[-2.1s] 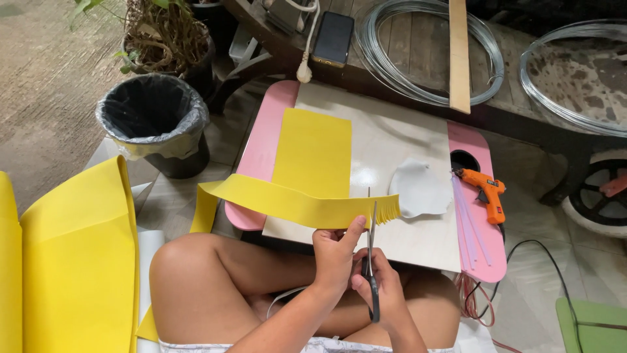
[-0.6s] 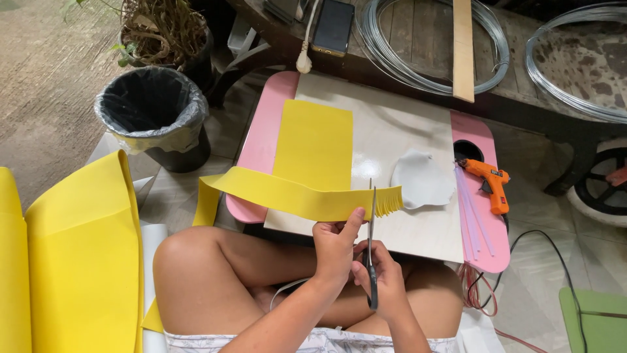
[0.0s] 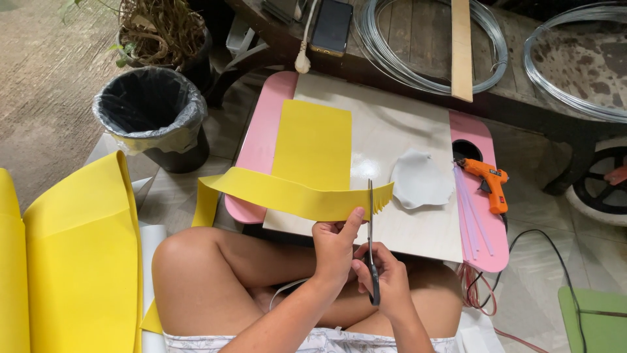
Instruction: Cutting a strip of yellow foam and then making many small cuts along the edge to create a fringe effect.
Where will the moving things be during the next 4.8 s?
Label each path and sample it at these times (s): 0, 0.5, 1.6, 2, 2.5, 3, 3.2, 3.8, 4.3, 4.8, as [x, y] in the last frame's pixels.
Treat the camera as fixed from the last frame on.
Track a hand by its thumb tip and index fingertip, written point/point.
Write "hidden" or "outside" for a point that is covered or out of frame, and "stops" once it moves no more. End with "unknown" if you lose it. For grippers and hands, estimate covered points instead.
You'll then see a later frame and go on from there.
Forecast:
left hand: [359, 212]/[360, 217] [358, 210]/[360, 216] [360, 212]/[363, 216] [361, 211]/[363, 215] [363, 212]/[364, 217] [363, 210]/[363, 217] [362, 212]/[362, 213] [356, 209]/[353, 202] [351, 208]/[349, 206] [348, 207]/[347, 207]

